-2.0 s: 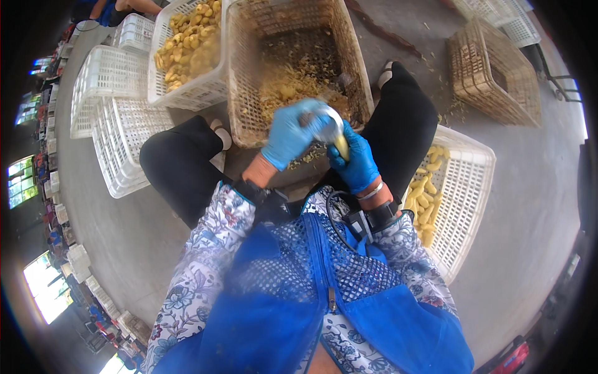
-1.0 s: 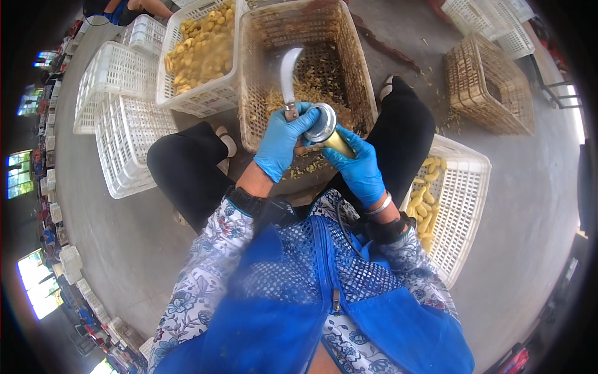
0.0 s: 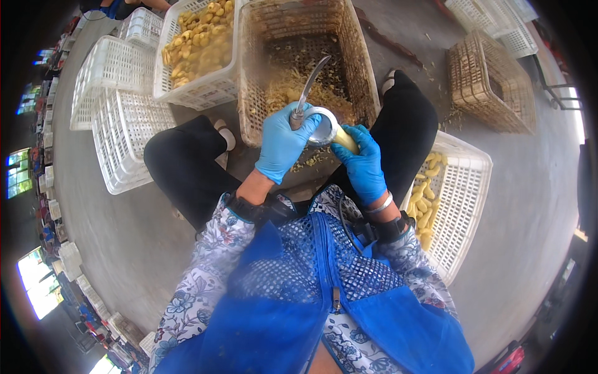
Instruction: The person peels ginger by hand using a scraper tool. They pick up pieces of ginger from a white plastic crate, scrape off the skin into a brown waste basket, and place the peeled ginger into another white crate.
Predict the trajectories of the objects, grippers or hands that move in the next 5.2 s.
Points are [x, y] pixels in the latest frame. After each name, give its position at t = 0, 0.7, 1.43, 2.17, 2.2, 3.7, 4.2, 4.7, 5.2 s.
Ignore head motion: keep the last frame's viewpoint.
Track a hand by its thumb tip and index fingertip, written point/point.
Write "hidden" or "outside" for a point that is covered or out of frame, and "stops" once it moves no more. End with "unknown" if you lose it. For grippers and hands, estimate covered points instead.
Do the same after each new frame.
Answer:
curved knife: [306, 92] [275, 83] [230, 55] [376, 101] [379, 104] [209, 34] [154, 60] [138, 69] [220, 49]
round metal scraper: [320, 126] [302, 121] [260, 91] [387, 159] [387, 162] [239, 61] [195, 78] [180, 83] [258, 71]
long ginger piece: [344, 140] [338, 140] [447, 200] [405, 197] [400, 199] hidden hidden hidden hidden
knobby ginger piece: hidden hidden hidden hidden hidden [298, 87] [296, 101] [298, 98] [298, 88]
left hand: [310, 113]/[305, 108] [297, 111]/[298, 114] [253, 83]/[255, 83] [386, 145]/[385, 140] [390, 149]/[389, 145] [234, 51]/[235, 53] [184, 67]/[193, 65] [171, 70]/[183, 72] [249, 61]/[254, 62]
right hand: [333, 145]/[340, 130] [348, 152]/[344, 124] [446, 205]/[443, 198] [418, 199]/[391, 200] [412, 201]/[386, 203] [423, 76]/[409, 61] [297, 102]/[301, 98] [289, 100]/[299, 97] [291, 92]/[289, 89]

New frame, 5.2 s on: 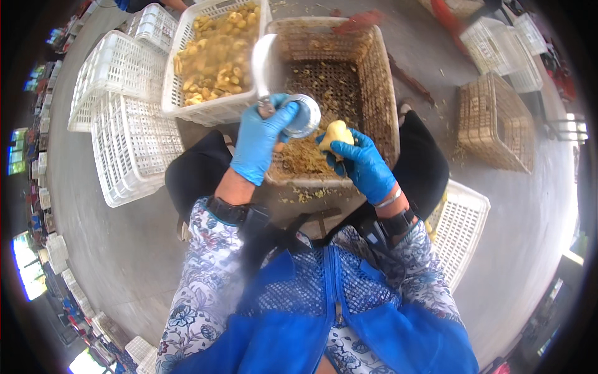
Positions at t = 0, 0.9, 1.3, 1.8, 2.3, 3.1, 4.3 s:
curved knife: [261, 82] [322, 124] [330, 127] [373, 169] [358, 153] [344, 147] [323, 136]
round metal scraper: [301, 116] [347, 162] [356, 166] [381, 203] [371, 191] [365, 180] [337, 160]
knobby ginger piece: [336, 137] [376, 193] [380, 200] [383, 209] [378, 203] [364, 199] [365, 201]
left hand: [294, 105]/[296, 104] [342, 151]/[337, 146] [356, 158]/[353, 154] [384, 200]/[382, 185] [373, 184]/[371, 173] [365, 170]/[361, 169] [335, 151]/[329, 148]
right hand: [332, 145]/[327, 138] [381, 192]/[371, 193] [391, 192]/[384, 209] [385, 194]/[372, 195] [387, 190]/[374, 200] [380, 187]/[355, 197] [382, 187]/[360, 195]

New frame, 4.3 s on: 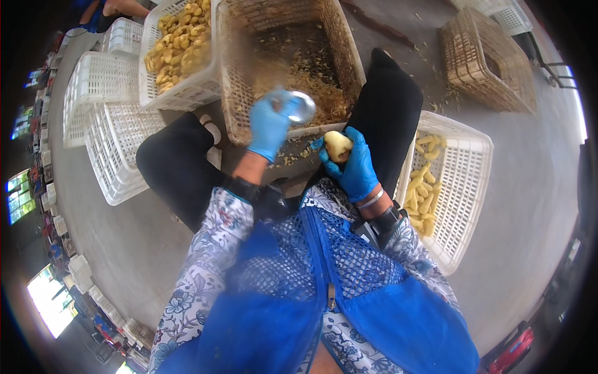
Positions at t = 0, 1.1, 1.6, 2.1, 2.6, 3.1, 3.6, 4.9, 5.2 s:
curved knife: [278, 86] [310, 100] [325, 138] [309, 93] [264, 101] [299, 100] [304, 89] [285, 77] [249, 70]
round metal scraper: [298, 107] [296, 123] [309, 124] [327, 124] [287, 129] [318, 130] [328, 121] [311, 111] [284, 95]
knobby ginger piece: [337, 146] [338, 138] [340, 131] [342, 142] [351, 143] [337, 147] [345, 139] [349, 141] [346, 148]
left hand: [292, 98]/[288, 98] [297, 119]/[289, 109] [299, 127]/[303, 109] [323, 118]/[322, 107] [282, 127]/[280, 122] [316, 123]/[314, 117] [320, 111]/[317, 101] [309, 102]/[307, 97] [287, 92]/[284, 85]
right hand: [351, 126]/[328, 139] [346, 121]/[330, 129] [349, 123]/[332, 122] [347, 121]/[332, 125] [352, 129]/[339, 134] [343, 129]/[333, 136] [346, 126]/[332, 123] [350, 129]/[333, 132] [348, 133]/[329, 137]

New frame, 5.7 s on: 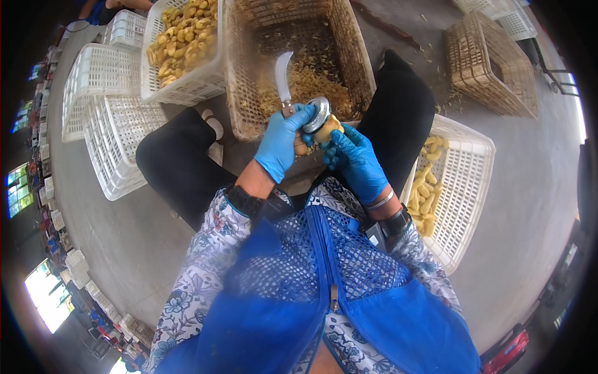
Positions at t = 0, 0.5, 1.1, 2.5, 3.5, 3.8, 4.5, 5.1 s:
curved knife: [283, 88] [281, 82] [254, 95] [291, 86] [292, 81] [335, 90] [318, 84] [315, 93]
round metal scraper: [316, 115] [317, 118] [277, 123] [307, 120] [313, 110] [341, 130] [334, 126] [338, 130]
knobby ginger piece: [328, 130] [340, 138] [351, 148] [344, 151] [347, 152] [350, 152] [345, 151] [360, 153]
left hand: [311, 108]/[318, 116] [313, 108]/[310, 111] [277, 116]/[276, 119] [307, 108]/[303, 108] [310, 102]/[306, 102] [343, 120]/[338, 118] [335, 114]/[331, 116] [336, 119]/[335, 120]
right hand: [335, 137]/[324, 125] [329, 150]/[331, 127] [339, 159]/[339, 142] [335, 160]/[333, 143] [340, 155]/[330, 161] [333, 157]/[332, 155] [336, 154]/[329, 153] [356, 159]/[343, 161]

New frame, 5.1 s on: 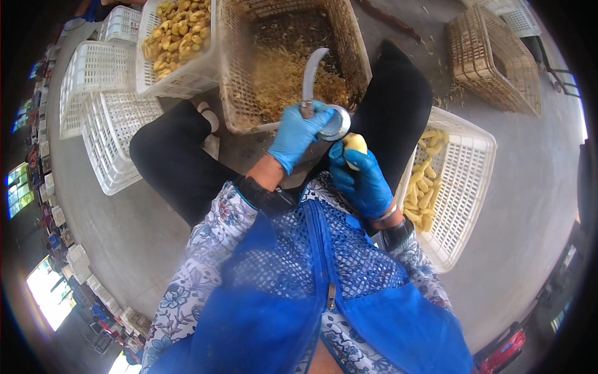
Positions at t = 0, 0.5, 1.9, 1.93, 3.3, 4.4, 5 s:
curved knife: [308, 84] [329, 82] [306, 95] [324, 103] [341, 150] [286, 73] [277, 87]
round metal scraper: [333, 122] [344, 126] [302, 117] [307, 121] [320, 139] [308, 112] [302, 124]
left hand: [330, 111]/[329, 112] [346, 116]/[343, 110] [304, 112]/[295, 107] [308, 119]/[300, 111] [315, 145]/[311, 134] [304, 103]/[302, 102] [305, 116]/[304, 118]
right hand: [350, 153]/[336, 155] [335, 160]/[332, 142] [328, 151]/[331, 140] [328, 151]/[331, 140] [328, 151]/[334, 140] [338, 145]/[343, 130] [341, 144]/[346, 133]

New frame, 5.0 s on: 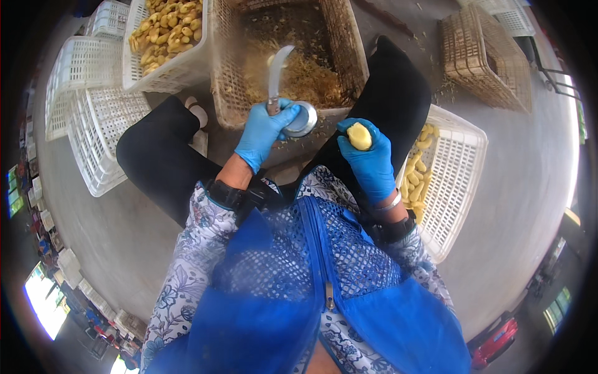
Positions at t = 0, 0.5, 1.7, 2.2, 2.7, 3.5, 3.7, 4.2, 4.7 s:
curved knife: [275, 80] [312, 70] [288, 76] [285, 72] [303, 78] [350, 143] [347, 142] [349, 133] [330, 71]
round metal scraper: [299, 119] [338, 116] [307, 102] [308, 110] [320, 118] [328, 128] [326, 127] [327, 125] [343, 119]
knobby ginger piece: [359, 137] [355, 135] [361, 135] [350, 131] [350, 141] [359, 131] [358, 132] [354, 134] [348, 148]
left hand: [303, 111]/[301, 113] [333, 102]/[333, 95] [304, 95]/[297, 86] [306, 102]/[304, 98] [318, 110]/[312, 105] [321, 130]/[321, 117] [320, 129]/[320, 118] [327, 133]/[321, 122] [341, 106]/[338, 98]
right hand: [341, 140]/[345, 129] [335, 145]/[335, 126] [379, 116]/[342, 132] [347, 141]/[341, 113] [338, 151]/[344, 124] [347, 148]/[355, 118] [346, 148]/[355, 119] [343, 151]/[352, 118] [340, 157]/[342, 130]

